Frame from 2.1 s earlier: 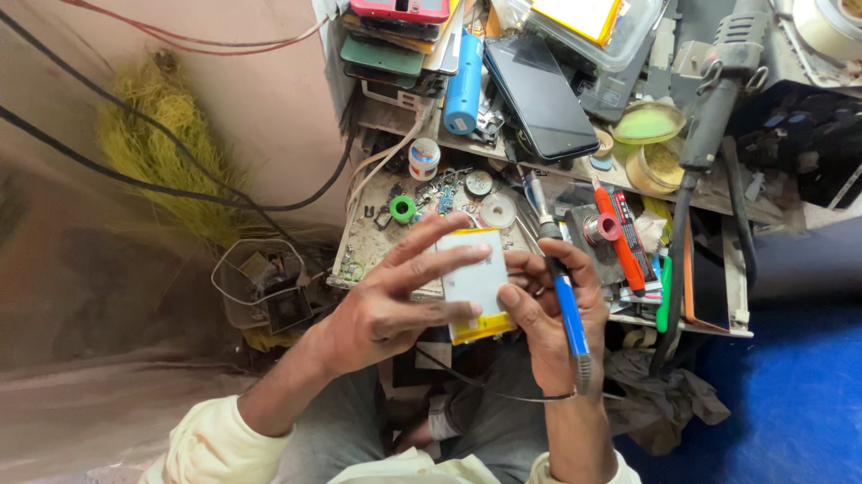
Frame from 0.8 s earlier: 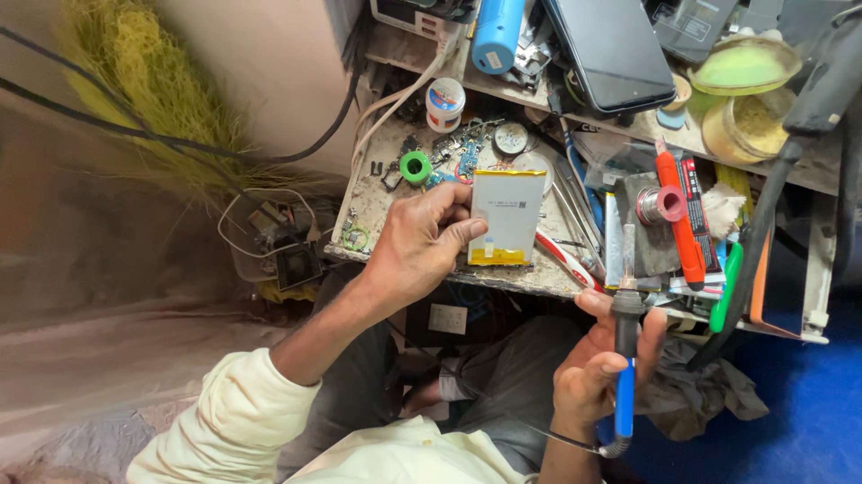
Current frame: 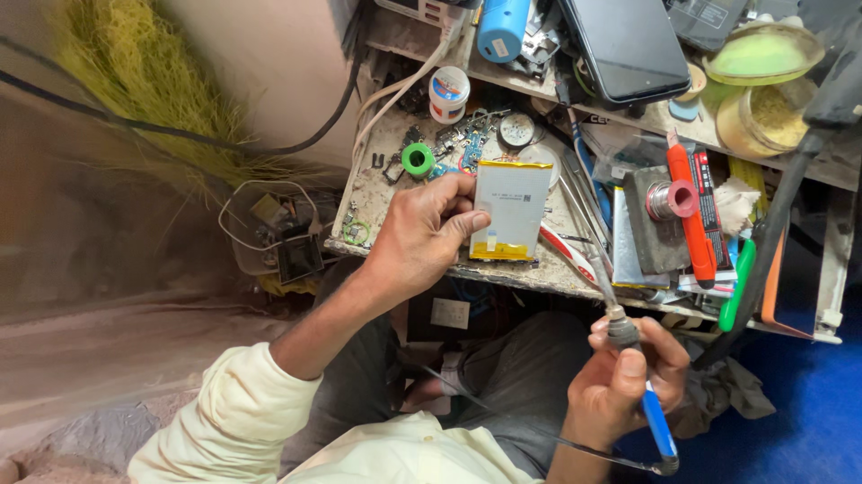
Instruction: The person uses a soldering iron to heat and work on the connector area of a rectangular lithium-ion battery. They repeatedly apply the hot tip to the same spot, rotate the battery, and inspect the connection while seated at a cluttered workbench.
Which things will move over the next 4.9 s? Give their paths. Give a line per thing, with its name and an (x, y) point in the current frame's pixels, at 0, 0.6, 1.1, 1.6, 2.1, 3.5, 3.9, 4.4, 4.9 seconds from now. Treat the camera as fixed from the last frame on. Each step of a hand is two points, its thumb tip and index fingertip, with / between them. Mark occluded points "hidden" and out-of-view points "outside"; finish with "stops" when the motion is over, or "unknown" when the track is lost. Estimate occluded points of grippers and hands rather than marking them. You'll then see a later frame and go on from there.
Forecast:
blue-handled soldering iron: (633, 363) (628, 360) (610, 354) (612, 354) (621, 358) stops
right hand: (630, 357)/(642, 331) (616, 346)/(620, 331) (586, 332)/(594, 315) (589, 333)/(598, 317) (603, 343)/(607, 327) stops

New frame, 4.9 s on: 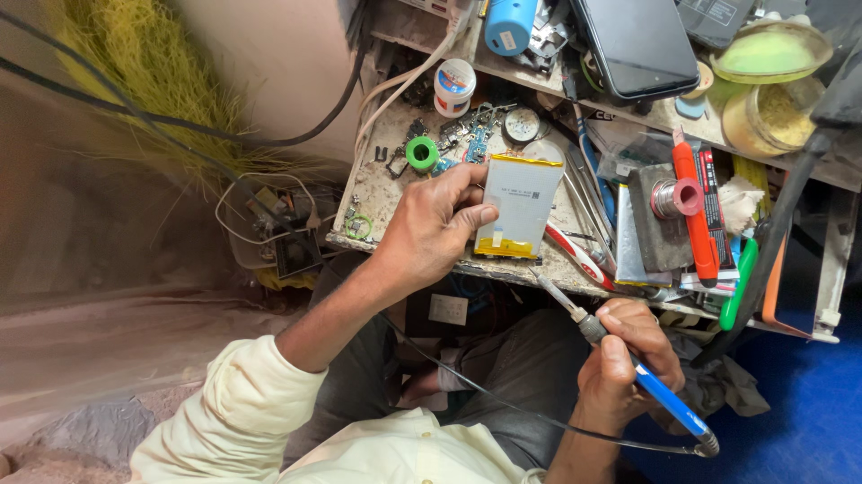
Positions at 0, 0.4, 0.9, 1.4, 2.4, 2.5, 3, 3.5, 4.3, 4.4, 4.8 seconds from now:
right hand: (606, 340)/(612, 324) (603, 338)/(611, 322) (602, 336)/(609, 320) (588, 329)/(595, 312) (587, 330)/(594, 314) (587, 328)/(594, 313) (588, 330)/(596, 313) (591, 334)/(598, 318) (589, 330)/(596, 316) (590, 330)/(596, 317) (592, 337)/(599, 319)

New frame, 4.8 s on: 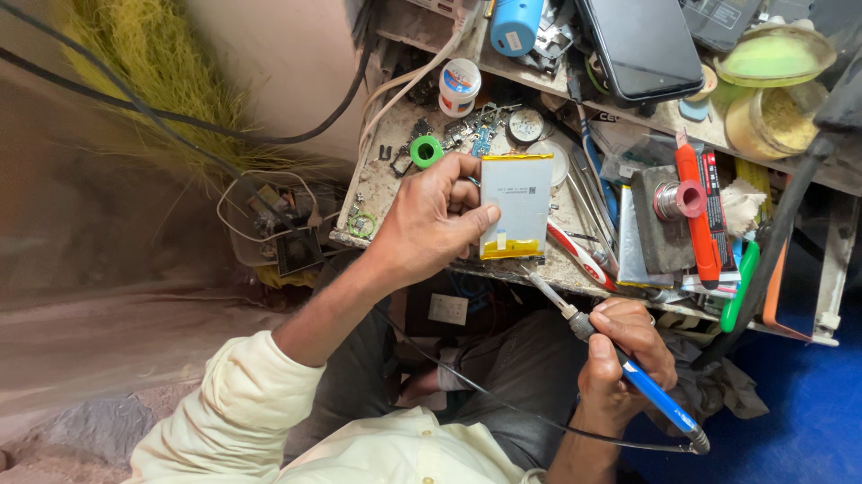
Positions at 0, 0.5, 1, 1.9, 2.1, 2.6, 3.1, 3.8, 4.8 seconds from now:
silver lithium-ion battery with yellow tape: (515, 206) (539, 172) (530, 177) (526, 183) (526, 184) (522, 187) (515, 201) stops
blue-handled soldering iron: (614, 354) (611, 309) (598, 275) (622, 267) (623, 267) (630, 282) (621, 345) (603, 356) (592, 351)
left hand: (493, 209)/(490, 178) (502, 194)/(502, 154) (500, 203)/(492, 156) (497, 203)/(489, 160) (498, 202)/(490, 162) (492, 202)/(485, 156) (487, 208)/(485, 160) (487, 211)/(488, 171) (489, 213)/(490, 170)
right hand: (593, 338)/(600, 320) (582, 293)/(623, 268) (539, 257)/(599, 237) (568, 251)/(631, 229) (568, 252)/(632, 230) (581, 263)/(640, 249) (621, 374)/(661, 319) (595, 340)/(600, 328) (577, 325)/(580, 317)

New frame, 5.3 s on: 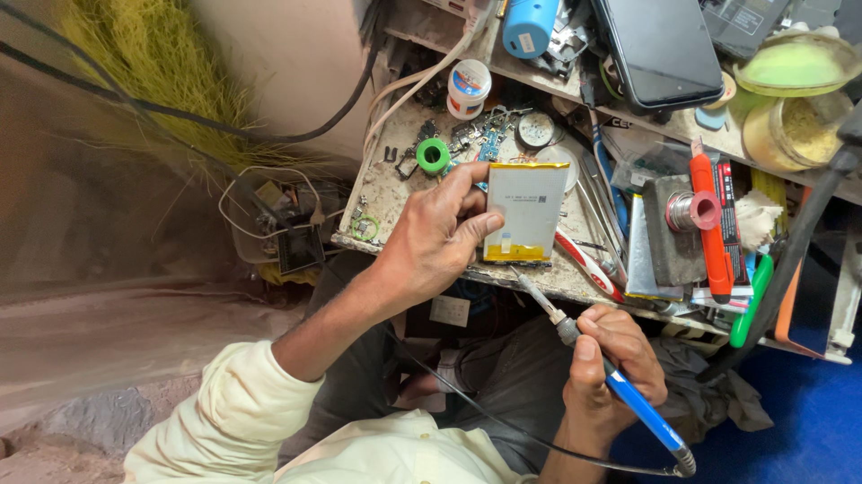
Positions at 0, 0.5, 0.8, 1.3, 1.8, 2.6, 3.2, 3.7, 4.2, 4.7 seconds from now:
right hand: (583, 336)/(587, 326) (570, 334)/(576, 321) (565, 332)/(571, 317) (561, 334)/(568, 319) stops

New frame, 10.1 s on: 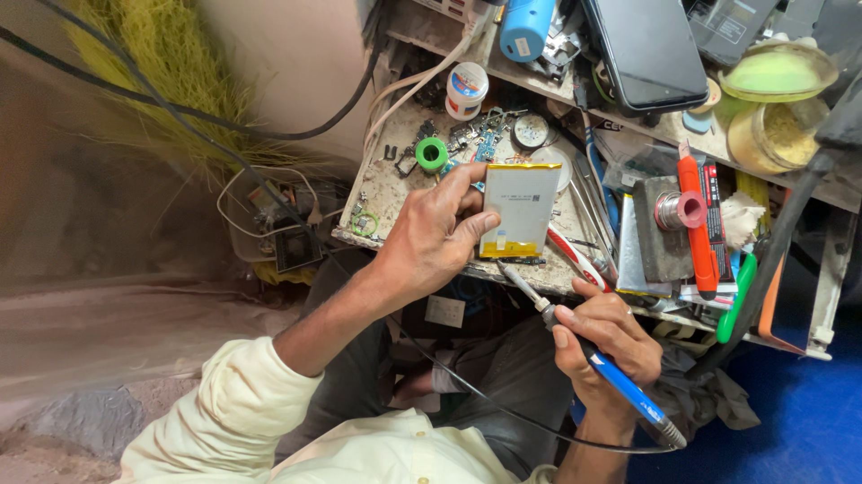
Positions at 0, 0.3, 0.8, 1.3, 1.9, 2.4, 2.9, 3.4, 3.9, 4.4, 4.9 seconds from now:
blue-handled soldering iron: (589, 351) (589, 349) (586, 349) (617, 358) (610, 357) (609, 358) (607, 357) stops
right hand: (556, 324)/(562, 311) (558, 325)/(565, 310) (554, 324)/(561, 309) (593, 332)/(596, 314) (586, 328)/(588, 313) (585, 329)/(589, 314) (581, 329)/(587, 314) (583, 331)/(589, 316) (579, 329)/(584, 314) stops

